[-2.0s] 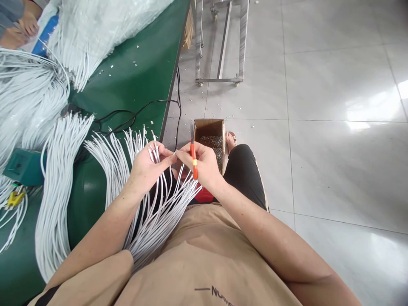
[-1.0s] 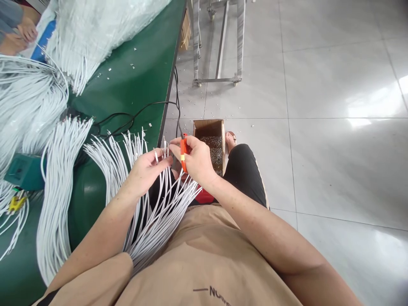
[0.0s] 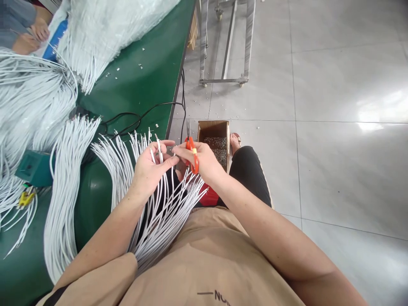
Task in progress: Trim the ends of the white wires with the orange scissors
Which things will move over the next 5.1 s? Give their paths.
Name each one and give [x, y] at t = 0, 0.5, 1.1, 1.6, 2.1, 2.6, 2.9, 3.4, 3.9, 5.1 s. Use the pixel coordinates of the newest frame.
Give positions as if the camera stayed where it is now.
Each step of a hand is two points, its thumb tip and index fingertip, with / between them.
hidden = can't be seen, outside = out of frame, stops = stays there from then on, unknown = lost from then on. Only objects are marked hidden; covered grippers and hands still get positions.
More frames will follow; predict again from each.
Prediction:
orange scissors: [191, 151] [190, 161] [189, 160] [191, 161] [192, 161] [197, 153] [194, 154] [200, 153] [204, 149] [199, 157]
left hand: [179, 158]/[165, 154] [178, 156]/[166, 153] [178, 156]/[167, 153] [180, 156]/[169, 152] [179, 158]/[171, 153] [181, 158]/[170, 153] [183, 162]/[173, 155] [183, 160]/[172, 152] [183, 159]/[172, 152] [182, 160]/[180, 147]
right hand: [173, 148]/[179, 158] [184, 160]/[191, 165] [185, 160]/[193, 167] [190, 161]/[197, 166] [192, 164]/[199, 169] [185, 153]/[183, 155] [183, 156]/[183, 157] [185, 152]/[185, 156] [190, 142]/[190, 150] [183, 156]/[182, 160]

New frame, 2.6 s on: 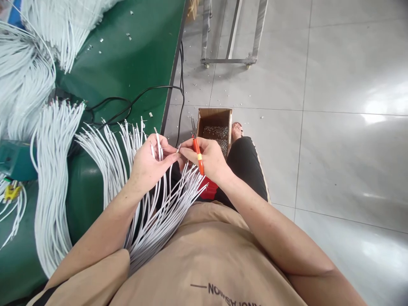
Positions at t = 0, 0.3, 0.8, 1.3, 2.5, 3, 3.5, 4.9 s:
orange scissors: [197, 150] [193, 149] [200, 149] [205, 145] [199, 155] [192, 160] [193, 160] [198, 157]
left hand: [179, 155]/[166, 148] [181, 158]/[169, 151] [181, 156]/[169, 148] [181, 156]/[168, 147] [180, 157]/[177, 141] [180, 154]/[173, 139] [181, 156]/[173, 140] [186, 161]/[179, 144]
right hand: [183, 149]/[181, 151] [181, 152]/[181, 153] [183, 148]/[183, 152] [189, 137]/[189, 145] [180, 155]/[180, 158] [187, 161]/[197, 167] [193, 163]/[200, 166] [183, 154]/[180, 157]

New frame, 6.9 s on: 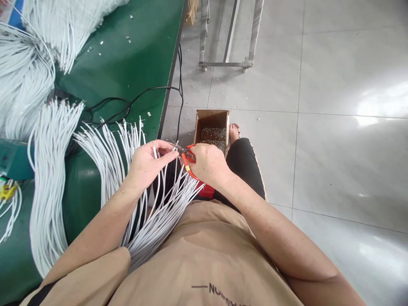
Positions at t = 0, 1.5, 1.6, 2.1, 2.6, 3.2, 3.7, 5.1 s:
orange scissors: [188, 156] [200, 147] [200, 149] [197, 158] [191, 153] [195, 154] [189, 159] [195, 155]
bunch of white wires: [164, 207] [164, 208] [164, 208] [164, 209] [163, 211] [163, 214] stops
left hand: [177, 152]/[174, 150] [180, 153]/[178, 154] [178, 152]/[179, 154] [176, 153]/[171, 147] [180, 160]/[177, 138] [179, 157]/[171, 144] [178, 156]/[169, 141] [182, 158]/[174, 142]
right hand: [185, 157]/[193, 163] [182, 146]/[178, 147] [183, 147]/[180, 149] [182, 154]/[188, 159] [183, 147]/[182, 153] [176, 151]/[177, 157] [184, 160]/[193, 166] [180, 153]/[177, 153]

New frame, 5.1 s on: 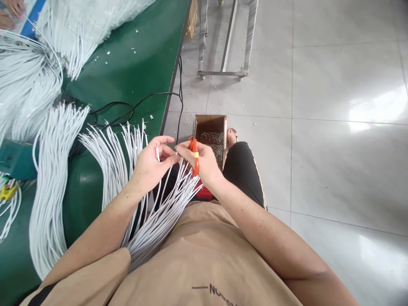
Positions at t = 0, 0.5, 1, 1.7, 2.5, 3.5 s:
orange scissors: [194, 154] [191, 160] [185, 153] [185, 155] [188, 157] [199, 151]
left hand: [182, 157]/[174, 141] [178, 154]/[171, 139] [179, 160]/[180, 147] [174, 154]/[173, 152] [172, 152]/[174, 153] [178, 156]/[177, 157]
right hand: [180, 151]/[177, 152] [180, 154]/[183, 160] [170, 150]/[175, 153] [184, 158]/[188, 163] [189, 158]/[193, 163] [180, 149]/[177, 150]

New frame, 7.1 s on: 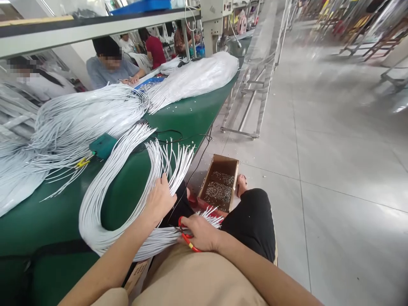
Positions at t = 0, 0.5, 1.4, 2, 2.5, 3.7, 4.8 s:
orange scissors: [185, 233] [185, 233] [183, 232] [223, 190] hidden [214, 184] [214, 189]
bunch of white wires: [161, 241] [163, 239] [152, 244] [179, 226] stops
bunch of white wires: [171, 180] [172, 186] [97, 172] [189, 179] [191, 178] [191, 179] [190, 184]
left hand: [172, 191]/[166, 176] [171, 192]/[168, 182] [94, 150]/[90, 144] [206, 162]/[209, 161] [205, 162]/[209, 163] [206, 177]/[204, 176] [207, 179]/[204, 176]
right hand: [178, 242]/[181, 230] [177, 244]/[181, 229] [177, 242]/[178, 229] [210, 181]/[215, 189] unknown

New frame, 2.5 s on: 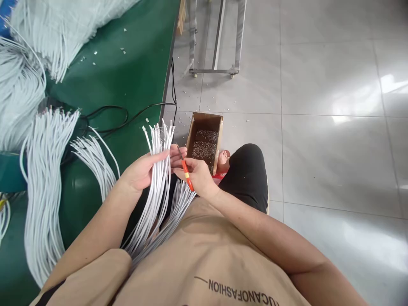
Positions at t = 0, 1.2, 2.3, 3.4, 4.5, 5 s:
orange scissors: hidden [192, 180] [196, 177] [201, 166] [194, 158] [200, 161]
bunch of white wires: [158, 183] [164, 181] [166, 184] [168, 185] [169, 182] [164, 182]
left hand: [171, 151]/[178, 148] [179, 173]/[177, 170] [182, 174]/[178, 168] [181, 175]/[177, 163] [177, 164]/[178, 162] [176, 163]/[168, 160]

